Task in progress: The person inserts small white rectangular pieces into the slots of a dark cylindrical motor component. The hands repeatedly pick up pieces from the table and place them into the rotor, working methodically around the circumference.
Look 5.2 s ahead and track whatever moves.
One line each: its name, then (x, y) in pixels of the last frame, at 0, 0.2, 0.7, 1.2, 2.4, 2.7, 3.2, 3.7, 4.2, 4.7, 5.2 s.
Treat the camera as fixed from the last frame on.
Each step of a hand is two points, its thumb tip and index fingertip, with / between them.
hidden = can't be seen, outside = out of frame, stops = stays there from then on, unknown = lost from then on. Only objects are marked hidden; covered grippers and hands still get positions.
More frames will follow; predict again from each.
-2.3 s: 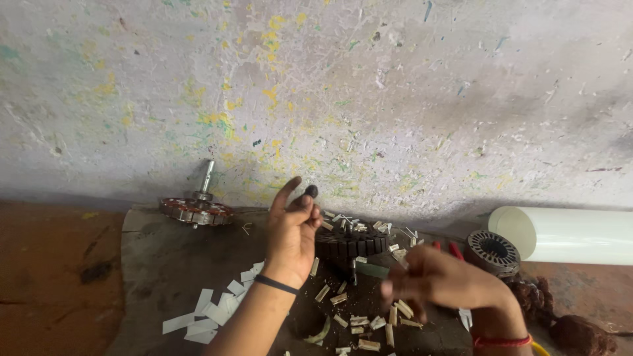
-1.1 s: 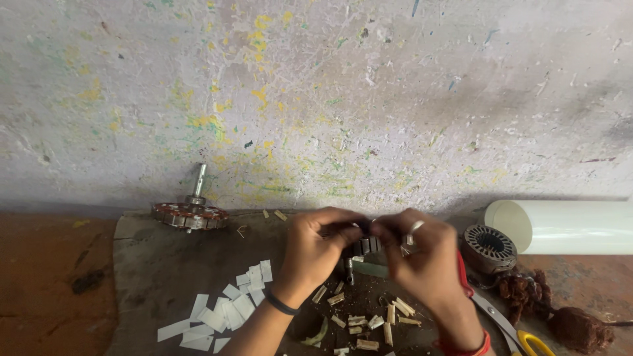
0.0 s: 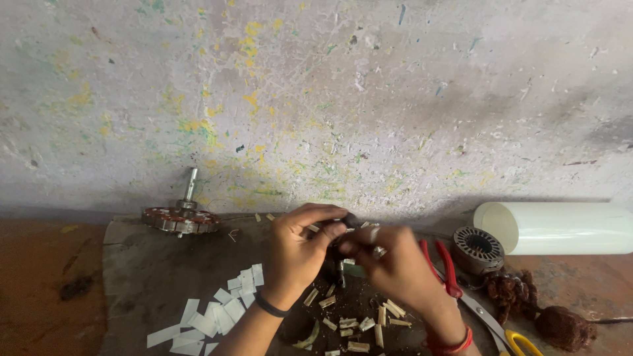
small dark bundle of coiled wire: (348, 220) (359, 235) (360, 237) (356, 231) (331, 220) (330, 211) (340, 342) (294, 336) (305, 239) (310, 228) (315, 226)
left hand: (345, 226)/(345, 212) (351, 241)/(356, 229) (356, 243)/(357, 232) (351, 236)/(352, 223) (326, 227)/(325, 212) (321, 219)/(322, 205) (332, 329)/(344, 323) (282, 321)/(301, 315) (293, 238)/(302, 223) (300, 231)/(303, 213) (304, 230)/(307, 214)
right hand: (352, 252)/(344, 244) (375, 229)/(371, 223) (374, 222)/(372, 215) (367, 226)/(359, 220) (367, 222)/(368, 216) (358, 247)/(358, 246) (362, 303)/(352, 289) (338, 256)/(335, 244) (369, 222)/(361, 227) (338, 298)/(333, 298) (360, 225)/(355, 222)

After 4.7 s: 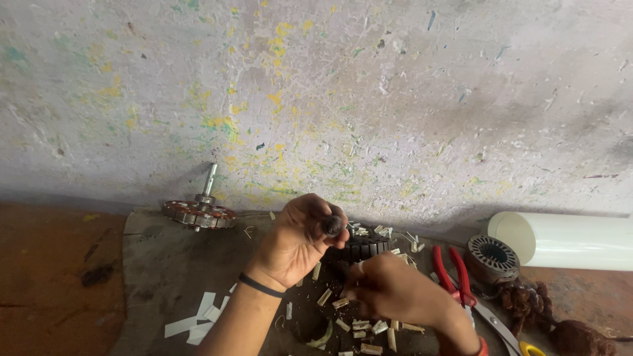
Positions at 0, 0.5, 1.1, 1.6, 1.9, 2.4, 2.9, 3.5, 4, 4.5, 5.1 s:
small dark bundle of coiled wire: (331, 225) (336, 224) (338, 225) (348, 217) (347, 213) (350, 212) (355, 215) (352, 214) (346, 211) stops
left hand: (321, 227)/(325, 211) (325, 227)/(329, 212) (329, 227)/(332, 213) (339, 226)/(343, 211) (344, 216)/(344, 204) (346, 217)/(347, 206) (351, 220)/(351, 208) (348, 219)/(348, 207) (344, 216)/(343, 205) stops
right hand: (353, 296)/(347, 295) (377, 226)/(371, 223) (350, 271)/(347, 260) (363, 234)/(365, 230) (367, 230)/(371, 234) (376, 222)/(377, 225) (373, 217)/(374, 219) (424, 204)/(430, 210) (424, 290)/(386, 265) (404, 246)/(409, 271) (366, 273)/(359, 266)

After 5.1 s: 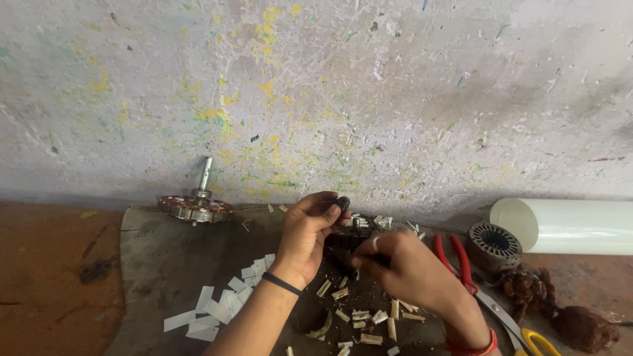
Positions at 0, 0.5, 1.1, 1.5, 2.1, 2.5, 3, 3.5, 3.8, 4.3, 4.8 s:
right hand: (363, 266)/(356, 259) (396, 216)/(396, 241) (402, 208)/(387, 220) (383, 226)/(381, 217) (389, 231)/(375, 217) (387, 216)/(382, 208) (384, 246)/(386, 238) (389, 266)/(394, 267) (364, 253)/(361, 247) (412, 203)/(403, 203) (421, 206)/(412, 219)

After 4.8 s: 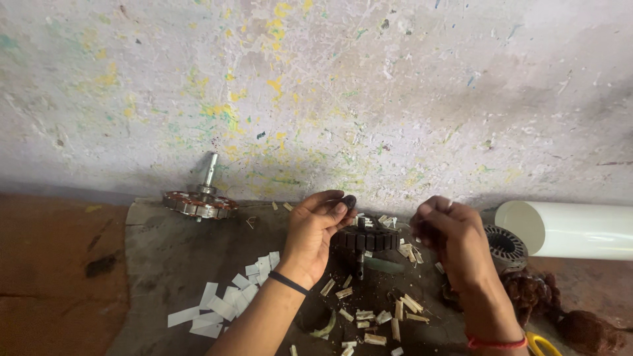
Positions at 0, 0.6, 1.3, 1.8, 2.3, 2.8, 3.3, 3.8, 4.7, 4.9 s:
right hand: (427, 207)/(417, 219) (381, 296)/(389, 294) (349, 310)/(359, 319) (397, 220)/(399, 220) (411, 238)/(397, 226) (393, 269)/(393, 263) (361, 259)/(354, 256) (418, 204)/(404, 212) (400, 269)/(395, 251) (369, 311)/(377, 311)

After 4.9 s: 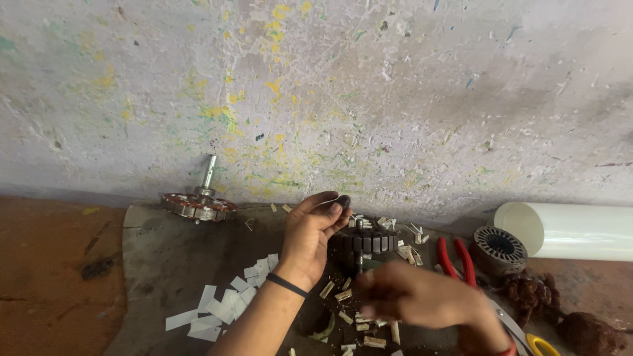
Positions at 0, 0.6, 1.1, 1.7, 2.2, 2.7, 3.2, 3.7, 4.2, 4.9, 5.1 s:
small dark bundle of coiled wire: (343, 202) (342, 199) (298, 180) (358, 210) (367, 212) (362, 210) (363, 212) (369, 219) (362, 213) (355, 201) (356, 208)
left hand: (337, 209)/(337, 197) (336, 207)/(335, 192) (301, 183)/(291, 173) (353, 218)/(354, 201) (364, 217)/(356, 207) (360, 214)/(348, 212) (361, 216)/(344, 219) (358, 220)/(347, 224) (355, 213)/(337, 219) (351, 205)/(329, 218) (346, 208)/(332, 221)
right hand: (369, 313)/(377, 312) (465, 198)/(456, 204) (604, 207)/(594, 203) (371, 228)/(371, 220) (370, 239)/(368, 230) (364, 243)/(371, 242) (366, 251)/(360, 243) (375, 244)/(368, 236) (375, 242)/(369, 238) (364, 257)/(365, 251) (370, 246)/(367, 240)

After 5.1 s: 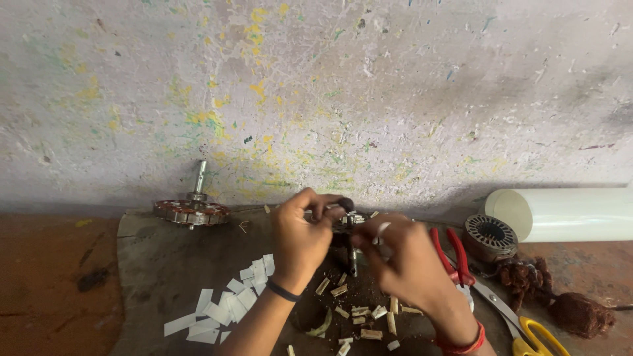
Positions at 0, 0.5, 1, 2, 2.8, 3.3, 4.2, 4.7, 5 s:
small dark bundle of coiled wire: (345, 205) (321, 186) (292, 190) (331, 197) (344, 197) (357, 206) (353, 210) (346, 203) (363, 222)
left hand: (335, 206)/(322, 219) (317, 199)/(295, 205) (288, 201)/(277, 180) (322, 205)/(305, 204) (339, 203)/(321, 214) (352, 210)/(327, 224) (342, 212)/(326, 224) (342, 205)/(317, 218) (360, 229)/(332, 234)
right hand: (359, 242)/(357, 235) (345, 233)/(343, 224) (364, 212)/(369, 206) (369, 242)/(369, 249) (334, 252)/(334, 231) (362, 224)/(356, 218) (358, 244)/(362, 249) (342, 248)/(345, 240) (378, 218)/(377, 217)

